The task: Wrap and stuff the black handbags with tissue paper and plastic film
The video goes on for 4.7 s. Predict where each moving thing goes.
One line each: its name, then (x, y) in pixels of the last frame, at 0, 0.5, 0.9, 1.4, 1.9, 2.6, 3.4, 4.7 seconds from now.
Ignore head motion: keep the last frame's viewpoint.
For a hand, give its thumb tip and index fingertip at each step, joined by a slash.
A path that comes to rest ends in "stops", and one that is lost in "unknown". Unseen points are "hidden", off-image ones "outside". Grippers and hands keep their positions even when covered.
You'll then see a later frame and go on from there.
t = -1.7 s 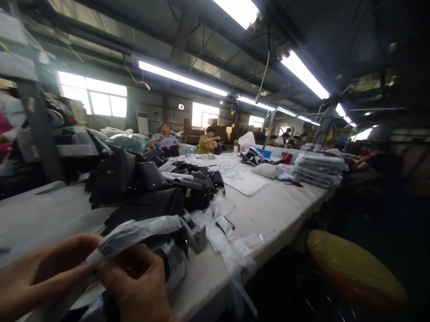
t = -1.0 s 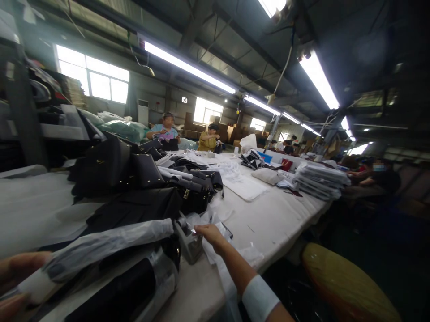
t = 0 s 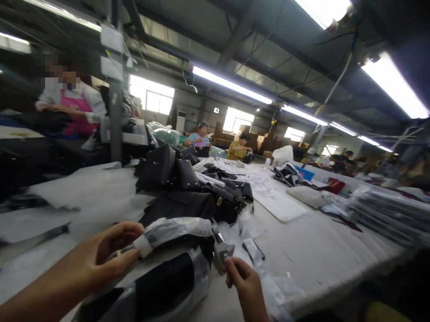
black handbag with white wrapping: (155, 277) (142, 295) (141, 301) (146, 297) (154, 297) (143, 301) (140, 285) (142, 284)
left hand: (137, 247)/(140, 235) (139, 264)/(143, 247) (137, 271)/(143, 253) (136, 270)/(143, 255) (142, 272)/(145, 253) (123, 242)/(135, 227) (119, 217)/(123, 195) outside/(160, 304)
right hand: (223, 258)/(220, 266) (134, 270)/(136, 282) (136, 274)/(134, 274) (133, 272)/(140, 257) (140, 270)/(142, 246) (154, 284)/(148, 272) (197, 258)/(199, 233) (201, 301)/(197, 292)

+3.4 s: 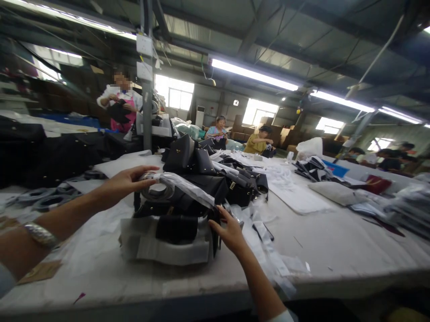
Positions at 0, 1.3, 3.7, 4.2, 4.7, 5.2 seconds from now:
black handbag with white wrapping: (171, 228) (172, 232) (160, 286) (158, 275) (162, 273) (167, 271)
left hand: (159, 179)/(159, 168) (181, 261)/(184, 247) (125, 253)/(121, 238) unknown
right hand: (211, 222)/(214, 206) (213, 254)/(211, 248) (210, 265)/(216, 248) (200, 317)/(198, 286) (206, 294)/(197, 282) (217, 300)/(218, 275)

